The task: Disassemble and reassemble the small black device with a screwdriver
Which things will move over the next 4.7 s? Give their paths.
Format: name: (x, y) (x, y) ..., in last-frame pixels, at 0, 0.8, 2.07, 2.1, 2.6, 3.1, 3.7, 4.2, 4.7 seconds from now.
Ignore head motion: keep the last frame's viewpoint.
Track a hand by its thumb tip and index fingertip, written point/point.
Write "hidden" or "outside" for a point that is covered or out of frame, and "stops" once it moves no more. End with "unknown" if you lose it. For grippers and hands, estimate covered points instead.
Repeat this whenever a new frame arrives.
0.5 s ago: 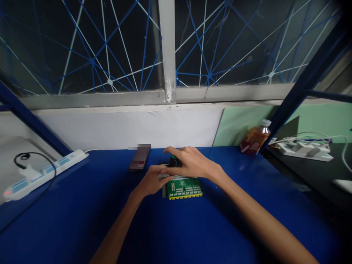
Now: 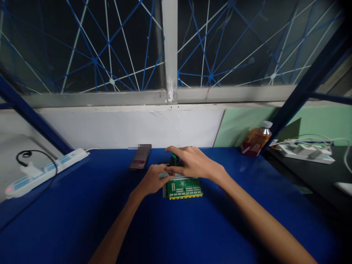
green and black screwdriver: (174, 162) (175, 161) (175, 161) (175, 161) (174, 162) (174, 161) (177, 158) (179, 157) (237, 159)
left hand: (172, 176)/(175, 176) (174, 177)/(176, 177) (175, 176)/(174, 178) (175, 177)/(175, 178) (173, 176)/(176, 176) (173, 177)/(173, 177) (173, 180)/(175, 179) (174, 179)/(176, 179) (183, 181)/(185, 182)
right hand: (170, 167)/(167, 153) (174, 164)/(169, 153) (175, 165)/(166, 153) (175, 166)/(166, 153) (174, 167)/(166, 153) (171, 165)/(165, 151) (174, 162)/(169, 150) (178, 159)/(172, 146) (235, 152)/(235, 139)

